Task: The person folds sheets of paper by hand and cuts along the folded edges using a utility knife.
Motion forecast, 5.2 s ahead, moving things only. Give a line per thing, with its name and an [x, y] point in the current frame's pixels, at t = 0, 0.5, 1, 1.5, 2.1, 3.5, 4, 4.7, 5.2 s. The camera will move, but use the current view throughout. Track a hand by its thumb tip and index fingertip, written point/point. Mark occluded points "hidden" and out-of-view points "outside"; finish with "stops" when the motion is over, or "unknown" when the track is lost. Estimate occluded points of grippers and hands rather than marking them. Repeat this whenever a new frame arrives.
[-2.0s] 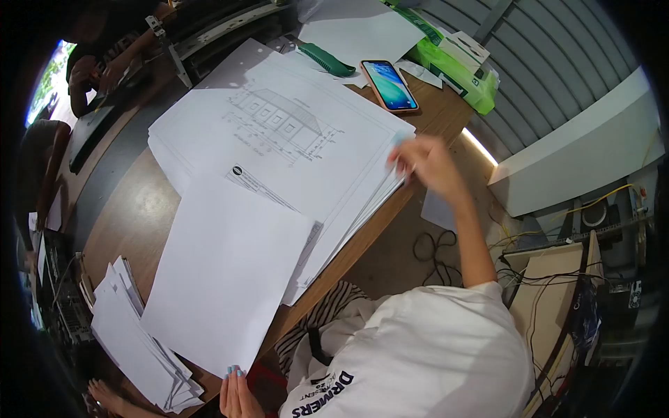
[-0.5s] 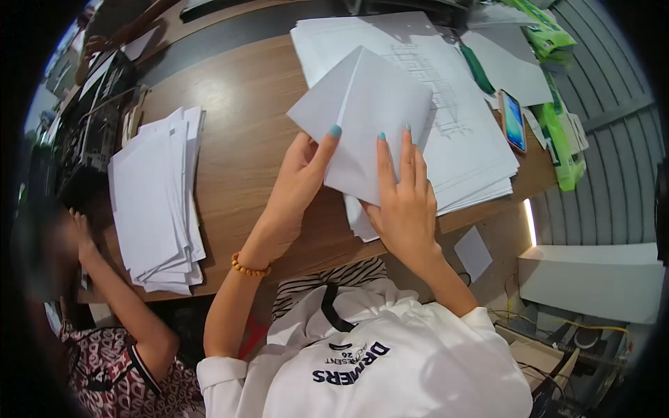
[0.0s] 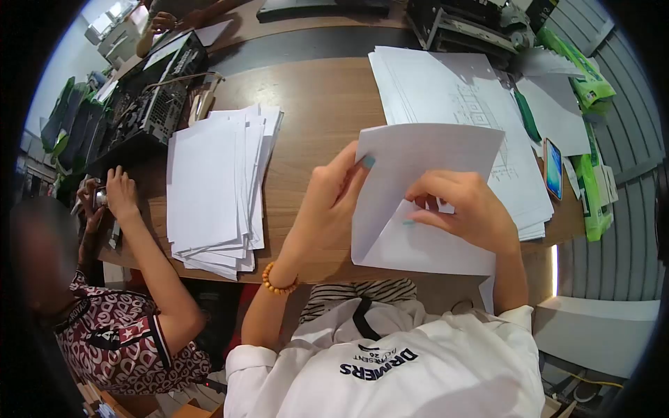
folded white paper sheet: [423, 193] [421, 229] [405, 241] [404, 243] [411, 244] [407, 163] [382, 164] [305, 113] [300, 138]
left hand: [367, 165]/[374, 149] [350, 177]/[366, 165] [341, 193]/[355, 161] [345, 196]/[359, 171] [348, 234]/[348, 203] [323, 174]/[323, 139] [316, 198]/[328, 198] [284, 173]/[299, 176] [285, 188]/[300, 187]
right hand: [414, 222]/[416, 198] [392, 154]/[382, 147] [378, 161]/[372, 153] [374, 174]/[362, 158] [392, 171]/[375, 163] [405, 77]/[395, 70] [358, 90]/[349, 85] [304, 178]/[290, 145] [365, 99]/[367, 91]

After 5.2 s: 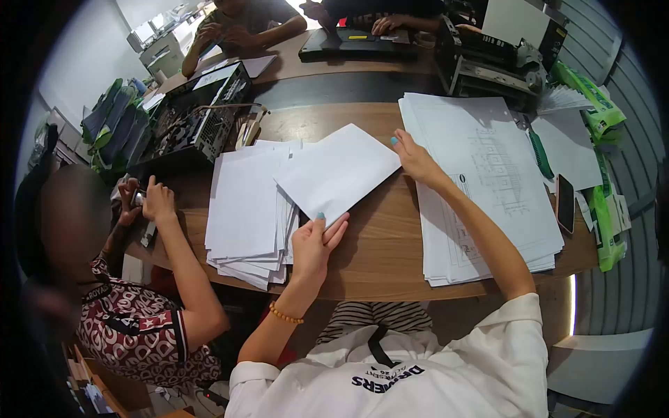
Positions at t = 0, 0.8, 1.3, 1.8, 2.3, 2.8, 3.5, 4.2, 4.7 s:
folded white paper sheet: [338, 172] [361, 194] [349, 141] [375, 138] [339, 120] stops
green utility knife: [539, 149] [539, 149] [536, 137] [479, 188] [420, 154] [417, 150] [418, 149] [412, 145] [403, 132]
left hand: [323, 213]/[335, 214] [341, 247]/[355, 246] [372, 194]/[380, 174] [387, 152]/[382, 135] [364, 115]/[356, 101] [363, 119]/[356, 104] unknown
right hand: [395, 141]/[397, 134] [505, 122]/[507, 115] [537, 150]/[541, 147] [491, 204]/[490, 182] [435, 170]/[434, 150] [431, 165]/[431, 147] [432, 162]/[432, 145] [425, 159]/[424, 140] [416, 143]/[414, 127]

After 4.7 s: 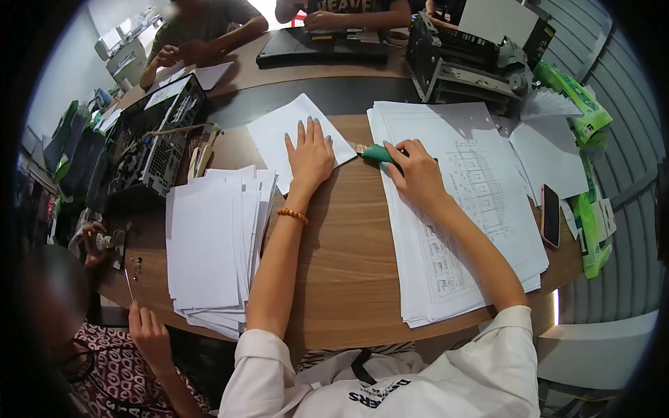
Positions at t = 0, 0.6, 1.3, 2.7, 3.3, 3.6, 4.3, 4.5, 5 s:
folded white paper sheet: [300, 140] [298, 140] [299, 142] [323, 111] [308, 224] [310, 225] stops
green utility knife: [374, 154] [347, 123] [349, 125] hidden [396, 116] [397, 102] [443, 224] [441, 228] [429, 228]
right hand: [389, 166]/[387, 147] [358, 132]/[355, 113] [363, 132]/[359, 115] [376, 126]/[373, 127] [334, 154]/[331, 139] [392, 112]/[400, 100] [458, 236]/[451, 214] [457, 241]/[449, 220] [441, 241]/[439, 218]

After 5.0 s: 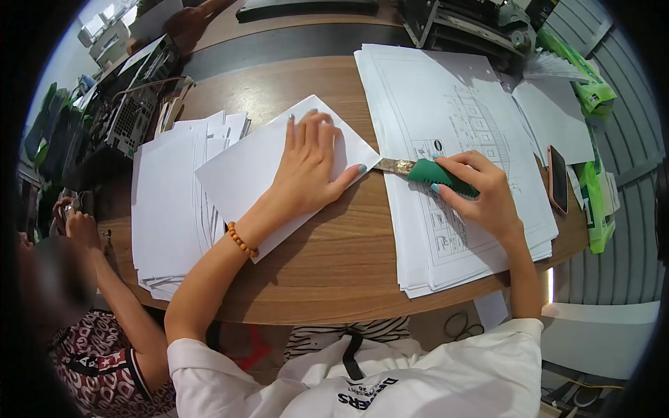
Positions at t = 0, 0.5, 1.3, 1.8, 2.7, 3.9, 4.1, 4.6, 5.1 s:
green utility knife: [429, 173] [413, 158] [375, 88] [458, 171] [433, 175] [367, 114] [346, 94] [373, 84] [373, 84]
left hand: [357, 169]/[333, 128] [357, 169]/[312, 118] [364, 184]/[323, 119] unknown
right hand: [443, 189]/[441, 161] [431, 174]/[429, 147] [385, 98]/[389, 81] [473, 189]/[471, 160] [446, 192]/[445, 167] [380, 122]/[377, 103] [357, 103]/[356, 86] [353, 128]/[362, 118] [346, 135]/[347, 130]

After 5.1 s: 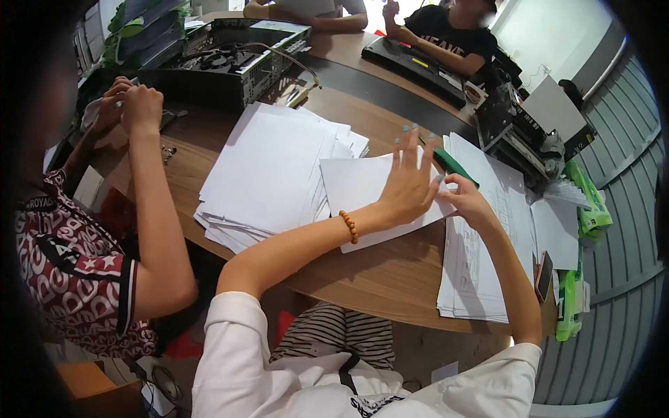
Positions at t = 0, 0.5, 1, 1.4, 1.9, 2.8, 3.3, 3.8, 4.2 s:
folded white paper sheet: [382, 196] [283, 137] [276, 160] stops
green utility knife: [450, 163] [450, 163] [450, 163] [457, 175] [407, 139] [409, 133] stops
large sheet with house drawing: [486, 230] [486, 230] [486, 230] [492, 249] [488, 265] [494, 274] [485, 271] stops
left hand: [438, 180]/[428, 137] [514, 371]/[540, 394] [488, 308]/[508, 294] [459, 171]/[476, 162] [393, 135]/[418, 133] [470, 234]/[459, 221] [470, 232]/[469, 203] [480, 264]/[488, 241] [480, 290]/[499, 261]
right hand: [437, 192]/[435, 189] [297, 185]/[285, 157] [437, 191]/[440, 179] [493, 255]/[512, 236] [479, 344]/[481, 334] [522, 253]/[532, 226] [494, 293]/[498, 272] [489, 291]/[496, 272] [488, 292]/[493, 274]

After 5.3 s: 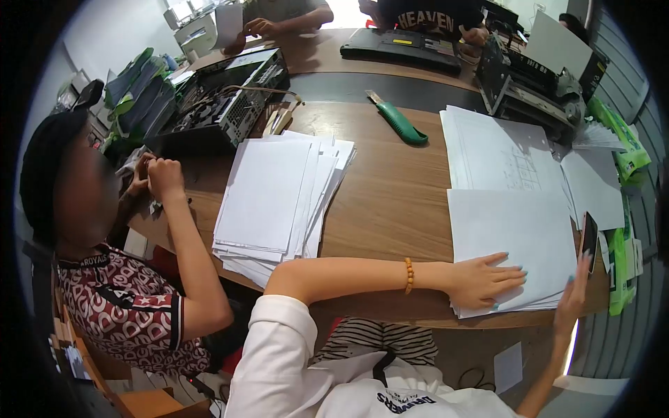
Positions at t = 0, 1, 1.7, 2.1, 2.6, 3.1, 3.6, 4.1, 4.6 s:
green utility knife: [397, 121] [397, 121] [397, 121] [397, 121] [397, 121] [397, 121] [394, 118] [541, 206] [510, 298]
large sheet with house drawing: [510, 246] [513, 245] [472, 250] [402, 287] [398, 236] [430, 278] [323, 104] [390, 217] [389, 227]
left hand: [493, 306]/[518, 288] [508, 288]/[519, 268] [389, 232]/[418, 165] [334, 311]/[343, 301] [333, 264]/[331, 263] [320, 258]/[319, 244] [233, 90]/[219, 93] [330, 238]/[349, 233] [327, 242]/[353, 232]
right hand: [573, 278]/[580, 256] [458, 352]/[474, 321] [509, 326]/[510, 320] [474, 332]/[469, 316] [470, 285]/[469, 278] [504, 236]/[514, 239] [388, 124]/[403, 114] [548, 234]/[554, 215] [519, 316]/[529, 296]

